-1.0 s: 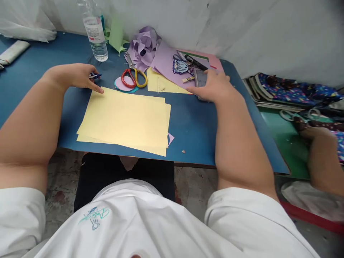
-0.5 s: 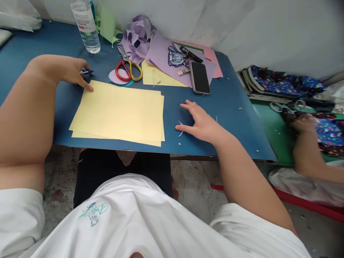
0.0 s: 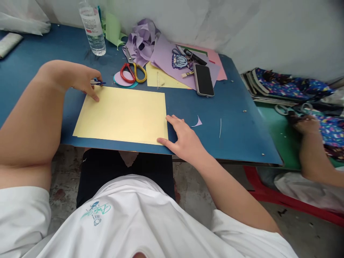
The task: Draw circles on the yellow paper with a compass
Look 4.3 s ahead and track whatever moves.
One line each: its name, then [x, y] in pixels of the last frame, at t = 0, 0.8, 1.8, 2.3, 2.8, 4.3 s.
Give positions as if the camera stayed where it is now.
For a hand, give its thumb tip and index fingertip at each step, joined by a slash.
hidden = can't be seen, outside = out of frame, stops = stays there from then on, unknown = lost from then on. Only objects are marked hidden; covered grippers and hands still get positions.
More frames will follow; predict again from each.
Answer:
stack of yellow paper sheets: [124, 115] [129, 112] [156, 88] [156, 46] [147, 60] [180, 67]
blue and white drawing compass: [96, 82] [118, 87] hidden hidden hidden [66, 78]
left hand: [101, 102]/[100, 84] [123, 113]/[126, 81] [114, 82]/[123, 64] [124, 42]/[113, 51] [113, 51]/[104, 51] [125, 65]/[121, 69]
right hand: [155, 140]/[160, 120] [159, 102]/[171, 84] [182, 75]/[184, 74] [192, 63]/[189, 64] [177, 66]/[177, 64] [103, 27]/[89, 27]

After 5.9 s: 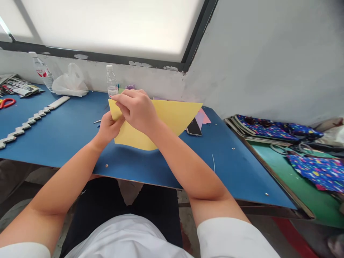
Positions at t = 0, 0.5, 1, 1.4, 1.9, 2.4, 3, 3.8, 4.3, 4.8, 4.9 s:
stack of yellow paper sheets: [164, 120] [164, 125] [140, 124] [142, 120] [146, 119] [148, 113] [147, 116] [147, 137] [146, 147] stops
left hand: [131, 115]/[121, 120] [130, 114]/[121, 119] [120, 105]/[119, 109] [121, 105]/[117, 108] [123, 106]/[113, 103] [114, 104]/[100, 92] [110, 103]/[106, 89] [123, 117]/[120, 115] [123, 129]/[122, 126] stops
right hand: [122, 100]/[109, 103] [123, 102]/[109, 102] [150, 97]/[143, 97] [182, 100]/[180, 97] [180, 102]/[182, 100] [186, 102]/[183, 94] [183, 102]/[182, 95] [169, 116]/[171, 113] [165, 126]/[166, 124] [165, 132]/[167, 130] [165, 132]/[167, 131]

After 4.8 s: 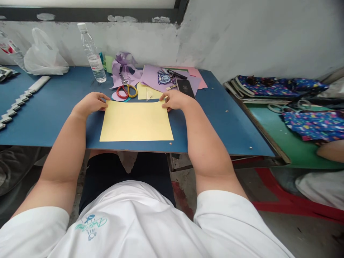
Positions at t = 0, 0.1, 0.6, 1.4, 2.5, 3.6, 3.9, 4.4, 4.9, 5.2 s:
blue and white drawing compass: hidden hidden hidden hidden hidden [92, 100] [92, 100] [91, 103] [98, 94] [126, 99]
clear triangular ruler: [149, 94] [149, 94] [149, 94] [149, 94] [149, 94] [149, 94] [135, 106] [130, 109] [130, 103] [135, 103]
left hand: [112, 109]/[111, 103] [112, 108]/[111, 103] [114, 102]/[111, 101] [113, 107]/[111, 105] unknown
right hand: [156, 104]/[159, 103] [157, 105]/[159, 103] [163, 109]/[160, 104] [158, 105]/[161, 104] [135, 132]/[129, 114] [145, 92]/[150, 90] [131, 102]/[134, 105] [128, 105]/[134, 108] [130, 103]/[137, 110] [136, 99]/[143, 107]

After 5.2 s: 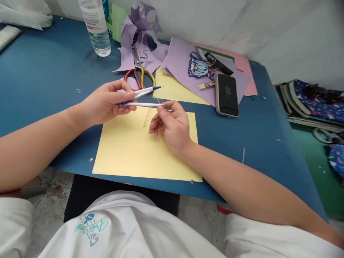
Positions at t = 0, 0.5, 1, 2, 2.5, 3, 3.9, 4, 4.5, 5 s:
blue and white drawing compass: [137, 98] [131, 117] [130, 121] stops
left hand: [137, 94]/[125, 93] [138, 125]/[136, 118] [135, 133]/[144, 123] [135, 132]/[144, 124] [136, 131]/[145, 124] [135, 132]/[147, 124] [135, 131]/[143, 124] stops
right hand: [154, 102]/[160, 111] [154, 108]/[153, 108] [148, 108]/[156, 112] [145, 112]/[152, 115] stops

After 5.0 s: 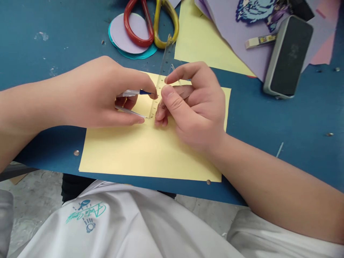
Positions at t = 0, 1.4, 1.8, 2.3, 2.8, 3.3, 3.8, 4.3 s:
blue and white drawing compass: [128, 98] [128, 103] [119, 110] [67, 29] [21, 22] hidden hidden hidden
clear triangular ruler: [162, 82] [186, 65] [201, 42] [196, 42] stops
left hand: [136, 115]/[146, 103] [133, 110]/[142, 99] [133, 114]/[142, 96] [90, 55]/[91, 32] [122, 100]/[112, 75] [143, 95]/[133, 74] [123, 91]/[128, 54] [148, 25]/[133, 2]
right hand: [158, 84]/[166, 88] [190, 61]/[194, 64] [177, 61]/[199, 30] [147, 111]/[162, 88] [148, 111]/[163, 86] [149, 111]/[162, 83] [152, 107]/[163, 86] [261, 24]/outside

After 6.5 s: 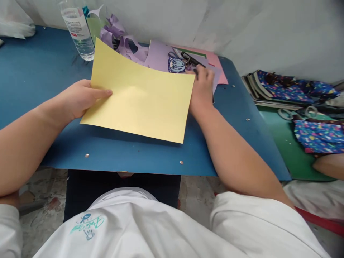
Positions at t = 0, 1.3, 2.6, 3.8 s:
stack of yellow paper sheets: [140, 99] [149, 129] [150, 139] [152, 129]
blue and white drawing compass: [64, 98] [64, 98] [64, 97] [152, 88]
left hand: [113, 96]/[115, 94] [121, 101]/[119, 86] [118, 113]/[121, 115] [115, 102]/[117, 98]

